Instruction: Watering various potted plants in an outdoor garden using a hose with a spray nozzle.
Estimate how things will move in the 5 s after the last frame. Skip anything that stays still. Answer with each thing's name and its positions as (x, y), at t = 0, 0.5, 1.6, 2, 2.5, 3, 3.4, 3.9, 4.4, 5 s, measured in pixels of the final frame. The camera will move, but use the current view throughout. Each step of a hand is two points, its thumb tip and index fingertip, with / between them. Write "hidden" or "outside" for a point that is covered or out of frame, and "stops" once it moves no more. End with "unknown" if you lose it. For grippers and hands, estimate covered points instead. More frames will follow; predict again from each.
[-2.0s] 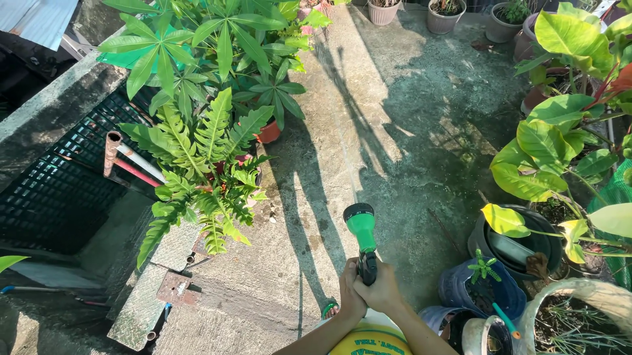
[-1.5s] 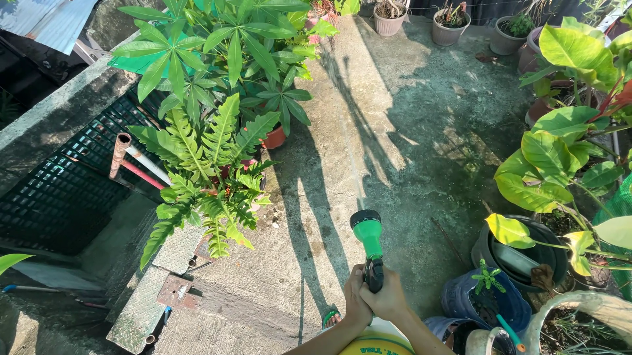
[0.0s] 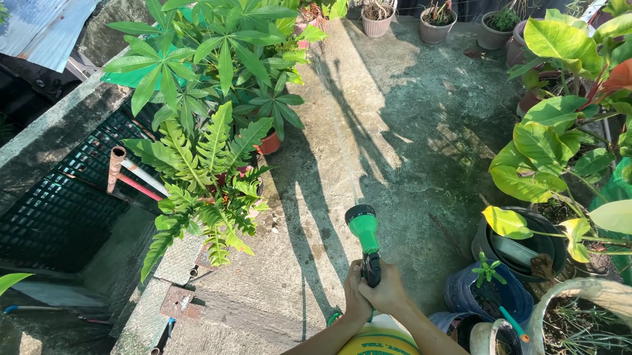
green and black hose spray nozzle: (367, 241) (367, 241) (394, 244) (392, 245) (387, 248) (385, 247) (386, 247) (390, 246) (399, 247) (407, 253)
left hand: (355, 266)/(373, 268) (354, 267)/(373, 268) (376, 266)/(391, 275) (373, 267)/(391, 275) (368, 268)/(384, 278) (367, 268)/(383, 278) (367, 267)/(383, 277) (372, 267)/(388, 275) (380, 267)/(395, 276) (386, 272)/(399, 283)
right hand: (362, 279)/(366, 270) (361, 280)/(367, 275) (378, 280)/(385, 273) (377, 281)/(384, 274) (370, 283)/(380, 279) (368, 283)/(377, 279) (370, 282)/(377, 277) (374, 280)/(381, 276) (381, 281)/(388, 269) (384, 286)/(391, 275)

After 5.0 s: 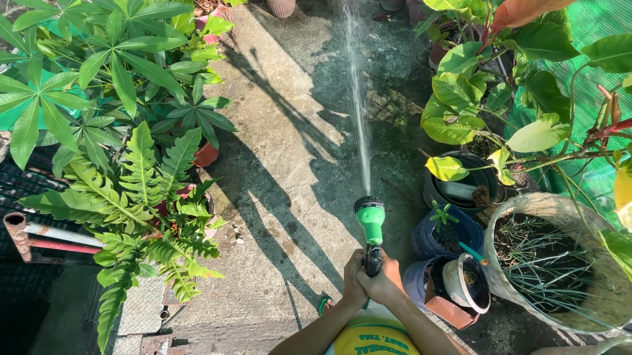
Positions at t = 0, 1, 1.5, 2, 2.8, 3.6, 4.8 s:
green and black hose spray nozzle: (372, 231) (367, 236) (316, 226) (301, 236) (305, 260) (284, 247) (280, 242)
left hand: (358, 255)/(373, 261) (354, 258)/(371, 261) (304, 252)/(317, 255) (287, 255)/(298, 262) (286, 283)/(297, 291) (269, 270)/(278, 276) (261, 261)/(270, 272)
right hand: (361, 270)/(364, 256) (356, 273)/(363, 257) (297, 260)/(306, 252) (276, 269)/(285, 259) (277, 297)/(288, 286) (256, 282)/(266, 276) (251, 274)/(264, 268)

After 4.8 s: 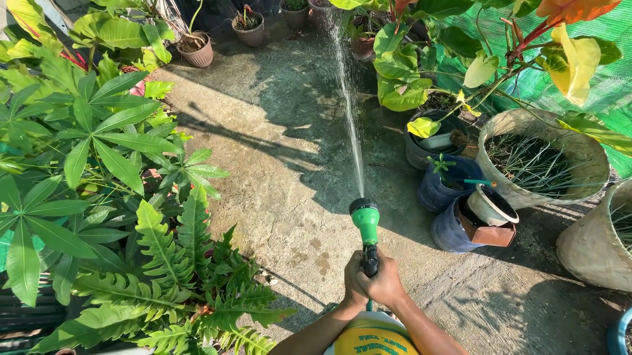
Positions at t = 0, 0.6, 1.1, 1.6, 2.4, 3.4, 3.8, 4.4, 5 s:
green and black hose spray nozzle: (367, 233) (362, 228) (354, 227) (347, 227) (337, 230) (363, 233) stops
left hand: (359, 258)/(370, 265) (361, 256)/(365, 262) (353, 255)/(358, 258) (348, 257)/(350, 261) (342, 259)/(343, 262) (351, 256)/(360, 268) (354, 258)/(360, 268) stops
right hand: (360, 272)/(367, 262) (355, 267)/(362, 257) (347, 265)/(353, 252) (337, 265)/(344, 254) (328, 266)/(336, 256) (349, 270)/(357, 258) stops

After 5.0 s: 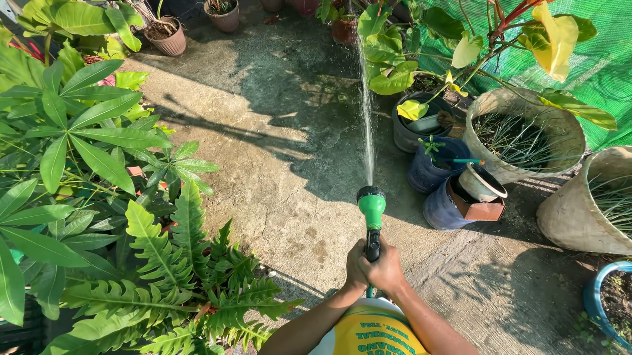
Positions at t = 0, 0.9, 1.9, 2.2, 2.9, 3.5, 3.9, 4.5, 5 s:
green and black hose spray nozzle: (373, 218) (369, 221) (401, 219) (429, 213) (509, 196) (512, 187) (509, 185) (512, 180) (509, 178)
left hand: (366, 246)/(372, 253) (366, 249)/(368, 256) (385, 243)/(394, 255) (413, 240)/(424, 250) (500, 228)/(503, 232) (494, 218)/(500, 225) (491, 216)/(499, 222) (499, 210)/(504, 219) (491, 209)/(499, 215)
right hand: (362, 257)/(368, 244) (360, 259)/(368, 249) (387, 257)/(394, 247) (416, 251)/(423, 245) (510, 236)/(514, 232) (512, 224)/(516, 221) (507, 222)/(511, 218) (508, 218)/(512, 217) (505, 215)/(512, 215)

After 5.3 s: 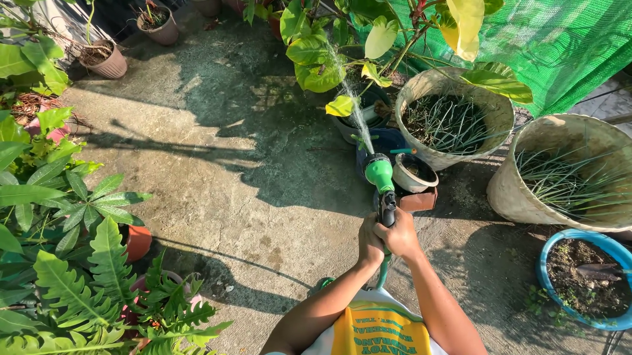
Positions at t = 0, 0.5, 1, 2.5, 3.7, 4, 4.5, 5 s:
green and black hose spray nozzle: (384, 183) (384, 189) (389, 192) (377, 194) (379, 196) stops
left hand: (374, 217)/(385, 219) (373, 219)/(386, 229) (378, 220)/(390, 232) (365, 222)/(377, 233) (368, 227)/(379, 235) stops
right hand: (376, 225)/(386, 221) (374, 225)/(384, 223) (377, 227)/(385, 225) (367, 230)/(375, 228) (367, 232)/(377, 230) (368, 234)/(377, 231) stops

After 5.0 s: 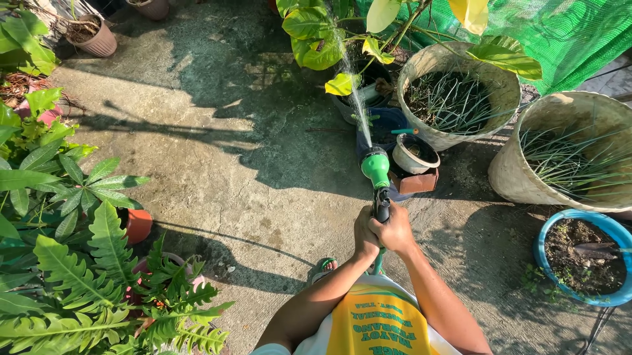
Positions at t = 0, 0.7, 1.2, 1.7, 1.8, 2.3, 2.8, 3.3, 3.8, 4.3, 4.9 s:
green and black hose spray nozzle: (379, 179) (384, 182) (366, 182) (352, 181) (349, 180) (327, 189) (320, 208) (296, 233) (286, 242) (289, 246) (288, 252)
left hand: (372, 210)/(380, 215) (375, 214)/(383, 219) (359, 213)/(369, 215) (346, 211)/(356, 215) (345, 212)/(354, 215) (322, 216)/(334, 223) (329, 235)/(334, 241) (297, 259)/(311, 264) (286, 268)/(300, 270) (289, 275)/(307, 271) (291, 279)/(310, 274)
right hand: (372, 220)/(381, 213) (376, 221)/(386, 217) (361, 224)/(369, 215) (347, 222)/(355, 210) (345, 223)/(352, 211) (326, 232)/(331, 220) (325, 252)/(328, 234) (300, 278)/(300, 262) (290, 289)/(292, 274) (299, 292)/(300, 281) (305, 294)/(307, 283)

